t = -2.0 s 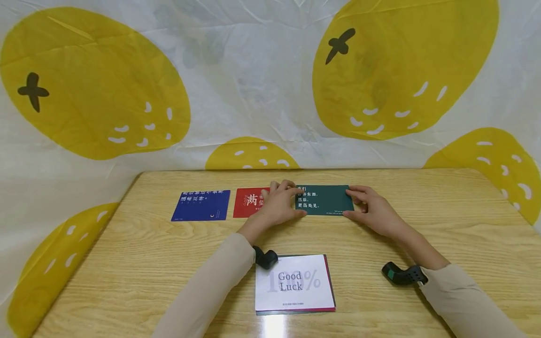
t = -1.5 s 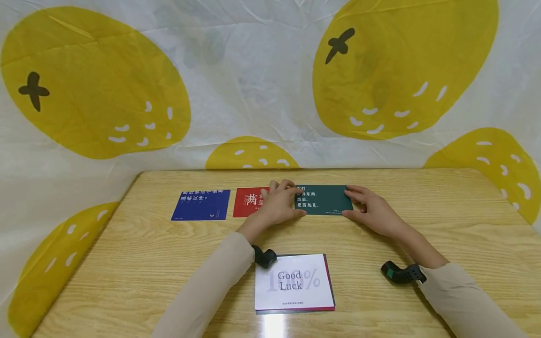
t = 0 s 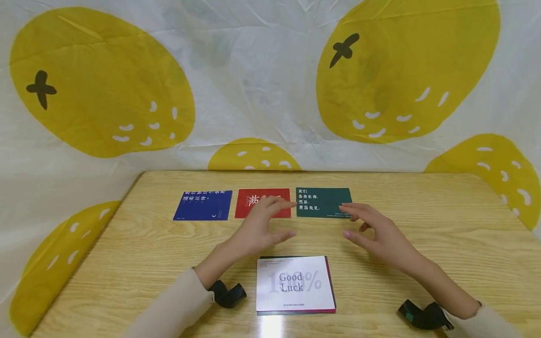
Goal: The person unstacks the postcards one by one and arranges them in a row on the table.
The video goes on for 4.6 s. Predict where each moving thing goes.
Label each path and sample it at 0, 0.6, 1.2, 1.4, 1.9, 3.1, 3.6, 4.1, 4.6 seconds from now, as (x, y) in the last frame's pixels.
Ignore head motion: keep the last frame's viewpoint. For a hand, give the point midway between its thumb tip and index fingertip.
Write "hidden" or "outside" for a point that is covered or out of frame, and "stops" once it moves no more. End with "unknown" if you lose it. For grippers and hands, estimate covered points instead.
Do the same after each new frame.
white Good Luck postcard: (294, 283) (294, 283) (294, 282) (295, 282) (294, 282) (293, 283) (305, 272) (331, 247) (353, 235)
left hand: (302, 220) (278, 272) (275, 285) (275, 286) (275, 289) (272, 285) (285, 274) (311, 253) (333, 239)
right hand: (348, 222) (329, 274) (323, 288) (323, 288) (324, 289) (323, 289) (337, 279) (364, 255) (389, 243)

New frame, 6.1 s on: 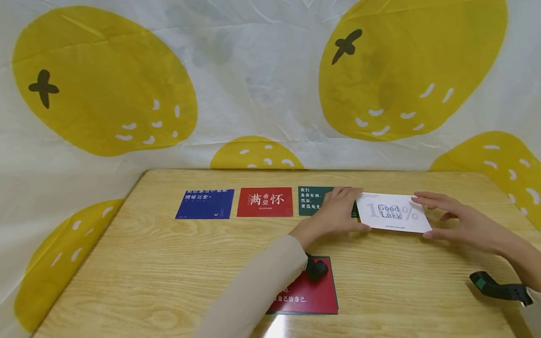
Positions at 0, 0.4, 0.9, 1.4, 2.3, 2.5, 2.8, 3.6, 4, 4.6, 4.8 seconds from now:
left hand: (374, 209) (374, 208) (375, 204) (374, 201) (374, 201) (374, 201) (374, 201) (352, 195) (316, 234) (275, 277) (274, 283)
right hand: (426, 219) (427, 218) (426, 212) (423, 208) (423, 208) (424, 208) (423, 208) (421, 208) (392, 228) (347, 278) (335, 282)

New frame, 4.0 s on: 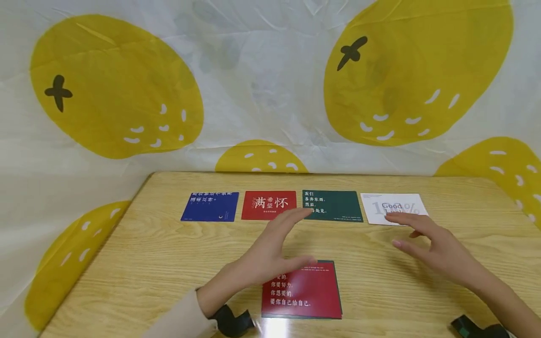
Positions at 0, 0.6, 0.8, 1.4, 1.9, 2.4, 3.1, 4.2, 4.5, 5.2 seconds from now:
red postcard with four lines of white text: (300, 289) (300, 289) (300, 289) (302, 290) (303, 294) (305, 297) (304, 297) (266, 255) (254, 249) (224, 240)
left hand: (320, 237) (279, 280) (278, 285) (282, 290) (284, 295) (287, 299) (287, 298) (243, 260) (229, 252) (201, 243)
right hand: (397, 233) (351, 282) (339, 285) (331, 293) (331, 298) (332, 303) (331, 303) (295, 262) (280, 255) (248, 245)

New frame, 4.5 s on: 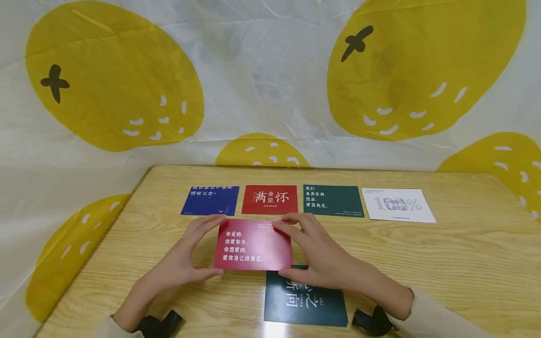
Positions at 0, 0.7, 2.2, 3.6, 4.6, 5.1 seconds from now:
red postcard with four lines of white text: (254, 244) (223, 235) (199, 236) stops
left hand: (229, 247) (201, 238) (180, 237) (176, 238) (171, 232) (201, 231)
right hand: (280, 250) (248, 240) (220, 244) (221, 244) (224, 244) (253, 253)

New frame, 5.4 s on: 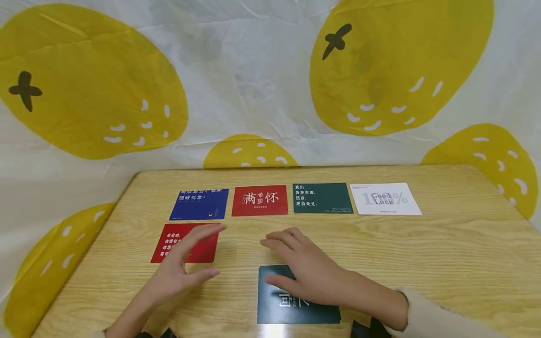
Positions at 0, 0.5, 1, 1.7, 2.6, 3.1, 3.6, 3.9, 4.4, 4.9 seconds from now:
dark green postcard with large white characters: (297, 295) (297, 295) (297, 295) (297, 292) (299, 296) (298, 295) (298, 295) (298, 295) (298, 295) (292, 279)
left hand: (224, 248) (264, 278) (277, 292) (275, 294) (277, 299) (277, 299) (280, 300) (278, 300) (278, 304) (269, 286)
right hand: (267, 263) (305, 274) (325, 289) (326, 295) (325, 299) (325, 298) (324, 297) (324, 295) (324, 293) (318, 285)

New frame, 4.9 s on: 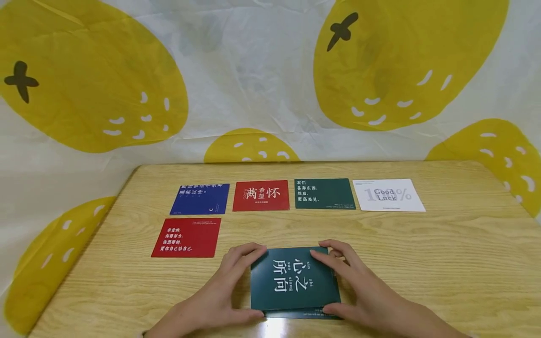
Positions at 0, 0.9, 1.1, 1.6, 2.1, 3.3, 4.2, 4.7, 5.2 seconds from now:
dark green postcard with large white characters: (294, 278) (271, 234) (269, 230) (263, 229) (259, 236) stops
left hand: (270, 283) (246, 240) (245, 235) (242, 234) (241, 244) stops
right hand: (320, 283) (300, 238) (297, 234) (289, 232) (284, 239) stops

